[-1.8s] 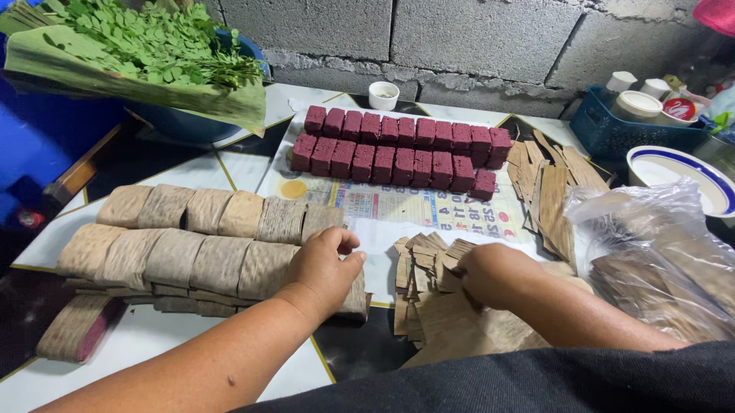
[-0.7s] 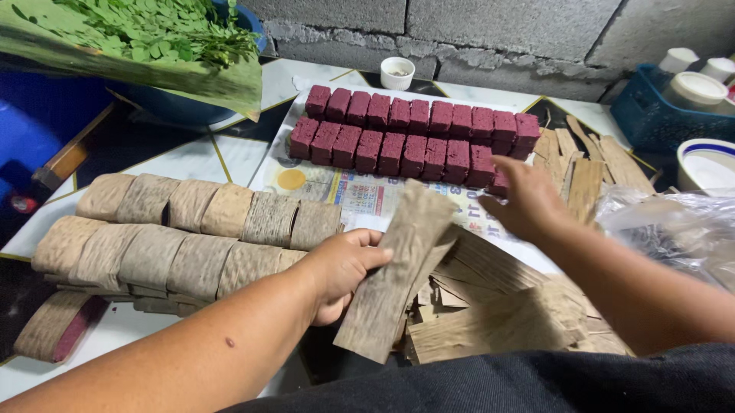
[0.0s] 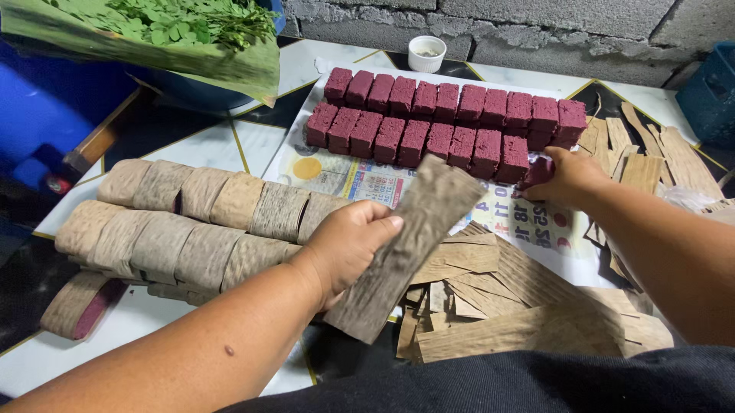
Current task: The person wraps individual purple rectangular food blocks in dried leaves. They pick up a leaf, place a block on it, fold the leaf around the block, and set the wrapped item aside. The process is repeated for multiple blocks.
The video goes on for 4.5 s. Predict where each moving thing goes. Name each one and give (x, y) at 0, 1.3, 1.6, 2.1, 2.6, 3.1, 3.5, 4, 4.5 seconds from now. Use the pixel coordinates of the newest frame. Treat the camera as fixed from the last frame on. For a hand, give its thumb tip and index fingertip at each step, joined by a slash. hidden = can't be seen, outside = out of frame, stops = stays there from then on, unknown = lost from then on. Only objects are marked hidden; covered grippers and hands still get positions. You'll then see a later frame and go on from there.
dried leaf wrapper, grey-brown: (404, 247) (331, 316) (305, 341) (185, 287) (162, 304) (137, 358) (153, 368) (368, 357) (360, 280)
purple food block: (537, 171) (349, 259) (348, 254) (311, 242) (299, 224) hidden hidden hidden hidden
left hand: (400, 221)/(406, 230) (339, 216)/(364, 223) (312, 177)/(376, 214) (268, 164)/(353, 192) (318, 244)/(340, 209) (313, 248)/(335, 215) (311, 231)/(340, 232) (312, 253)/(336, 289) (320, 274)/(338, 298)
right hand: (524, 201)/(546, 150) (373, 299)/(343, 179) (357, 309)/(342, 176) (352, 279)/(359, 260) (343, 230)/(361, 184) (331, 238)/(316, 216) (323, 311)/(306, 233) (406, 302)/(413, 312) (406, 235)/(403, 242)

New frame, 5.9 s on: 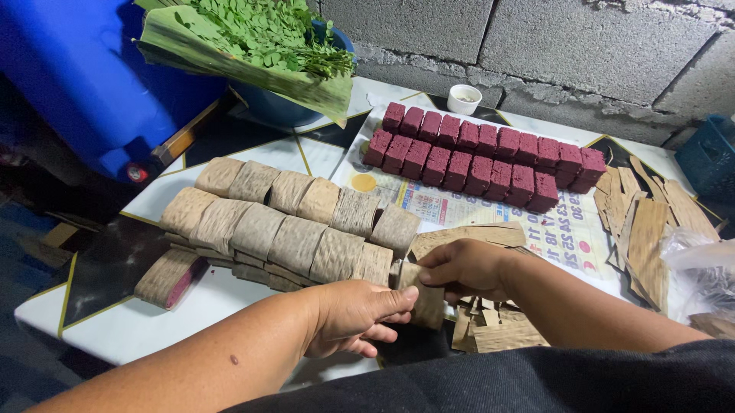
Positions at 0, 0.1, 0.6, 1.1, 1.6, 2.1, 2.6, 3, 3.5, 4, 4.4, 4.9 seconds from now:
dried leaf wrapper, pale tan: hidden hidden hidden hidden hidden (556, 199) (459, 234) (464, 254) (473, 268) (467, 263) (462, 251) (448, 258)
purple food block: (546, 188) (546, 188) (546, 188) (546, 188) (546, 188) (546, 188) (546, 188) (546, 188) (546, 181) (551, 185) (519, 193) (481, 225)
left hand: (413, 290)/(407, 304) (411, 287)/(406, 302) (400, 287)/(399, 311) (404, 285)/(405, 313) (424, 290)/(423, 312) (456, 260)/(466, 268) (468, 235)/(469, 224) (461, 249)/(470, 237) (467, 264)/(480, 249) (460, 258)/(475, 241) (443, 200)/(467, 222) (414, 178)/(454, 209)
right hand: (422, 276)/(417, 271) (417, 272)/(415, 268) (407, 267)/(413, 261) (488, 245)/(495, 232) (548, 284)/(556, 263) (571, 188)/(571, 193) (483, 209)/(467, 216) (540, 205)/(552, 170) (537, 211)/(541, 165) (536, 208)/(552, 169) (492, 237)/(491, 160) (468, 304)/(462, 180)

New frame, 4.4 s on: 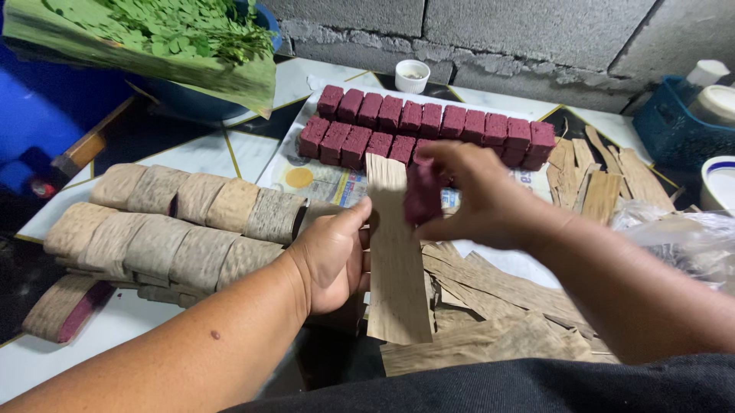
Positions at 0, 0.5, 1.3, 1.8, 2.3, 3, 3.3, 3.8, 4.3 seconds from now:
dried leaf wrapper, pale tan: (394, 252) (370, 267) (304, 217) (282, 266) (271, 263) (297, 201) (319, 215) (327, 218) (315, 218)
purple food block: (421, 193) (366, 235) (292, 203) hidden hidden hidden hidden hidden hidden
left hand: (370, 198)/(399, 219) (326, 177)/(379, 207) (307, 219)/(322, 197) (298, 251)/(311, 226) (265, 232)/(305, 242) (286, 269)/(296, 224) (307, 278)/(321, 231) (315, 282)/(320, 224) (312, 275)/(308, 215)
right hand: (422, 236)/(417, 149) (382, 319)/(369, 178) (340, 237)/(369, 194) (300, 236)/(295, 218) (282, 293)/(264, 238) (315, 182)/(315, 183) (332, 190)/(332, 192) (342, 183)/(336, 199) (329, 170)/(314, 201)

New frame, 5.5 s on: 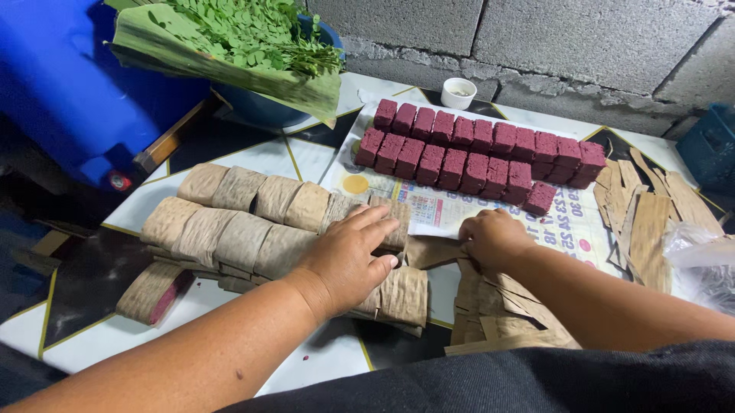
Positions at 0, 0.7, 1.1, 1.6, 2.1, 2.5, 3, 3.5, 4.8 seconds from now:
dried leaf wrapper, wrinkled tan: (436, 250) (440, 220) (433, 226) (429, 239) (422, 247) (418, 246) (418, 250) (431, 254) (433, 201)
purple food block: (540, 198) (540, 198) (540, 198) (540, 198) (540, 198) (540, 198) (544, 199) (504, 184) (453, 218)
left hand: (393, 261)/(394, 220) (437, 215)/(437, 217) (439, 229)/(438, 229) (433, 241)/(432, 244) (427, 234)/(431, 236) (410, 226)/(417, 230) (405, 221)/(423, 228) (384, 174)/(438, 209) (440, 229)/(448, 216)
right hand: (468, 249)/(467, 239) (453, 194)/(447, 199) (454, 225)/(444, 230) (449, 242)/(449, 242) (603, 222)/(622, 230) (557, 222)/(573, 181) (532, 221)/(551, 185) (486, 216)/(490, 156) (441, 231)/(451, 220)

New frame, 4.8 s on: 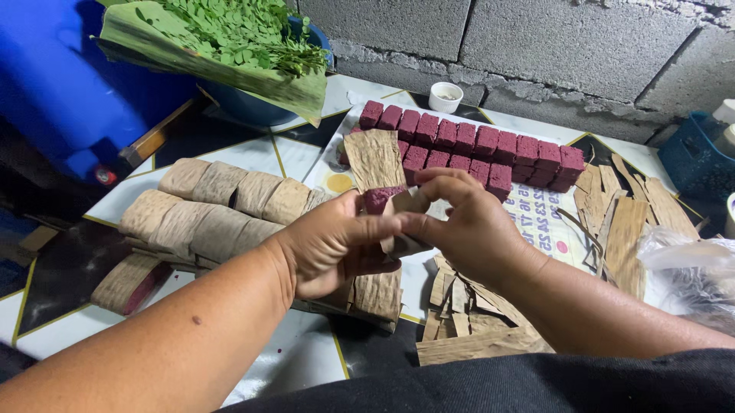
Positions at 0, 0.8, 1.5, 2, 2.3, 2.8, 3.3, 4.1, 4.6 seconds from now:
dried leaf wrapper, wrinkled tan: (381, 189) (392, 241) (411, 220) (404, 251) (396, 249) (393, 251) (393, 251) hidden hidden
dried leaf wrapper, pointed tan: hidden hidden (495, 292) (495, 292) (495, 292) (495, 292) (501, 288) (394, 230) (393, 231)
left hand: (397, 220)/(410, 210) (391, 221)/(404, 213) (344, 194)/(357, 216) (339, 199)/(352, 212) (339, 202)/(352, 214) (346, 202)/(358, 216) (358, 206)/(371, 220) (370, 187)/(392, 216) (382, 227)/(399, 216)
right hand: (404, 225)/(416, 215) (399, 236)/(382, 216) (425, 222)/(422, 208) (406, 231)/(406, 234) (397, 234)/(399, 235) (422, 231)/(422, 222) (484, 284)/(486, 263) (400, 272)/(403, 244) (491, 202)/(502, 157)

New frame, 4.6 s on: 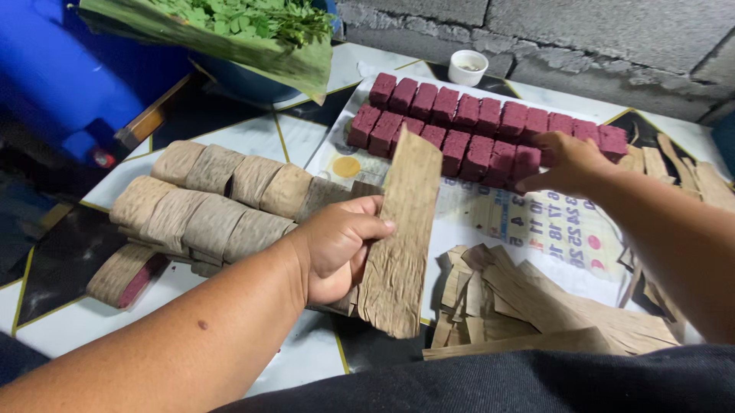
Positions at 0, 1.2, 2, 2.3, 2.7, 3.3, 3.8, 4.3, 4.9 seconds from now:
dried leaf wrapper, pointed tan: (401, 233) (398, 249) (378, 201) (387, 206) (365, 268) (382, 236) (393, 283) (382, 294) (397, 272)
purple food block: (526, 164) (402, 210) (386, 187) (386, 199) hidden hidden hidden hidden hidden
left hand: (392, 223)/(412, 210) (357, 162)/(416, 200) (357, 193)/(407, 201) (385, 230)/(399, 205) (376, 241)/(390, 224) (348, 209)/(375, 233) (329, 225)/(348, 256) (360, 264)/(372, 299) (385, 260)/(394, 301)
right hand: (519, 192)/(534, 140) (398, 261)/(397, 159) (396, 232)/(411, 195) (404, 209)/(421, 147) (394, 217)/(389, 197) (403, 240)/(411, 205) (407, 260)/(405, 260) (384, 263)/(398, 261) (489, 335)/(491, 321)

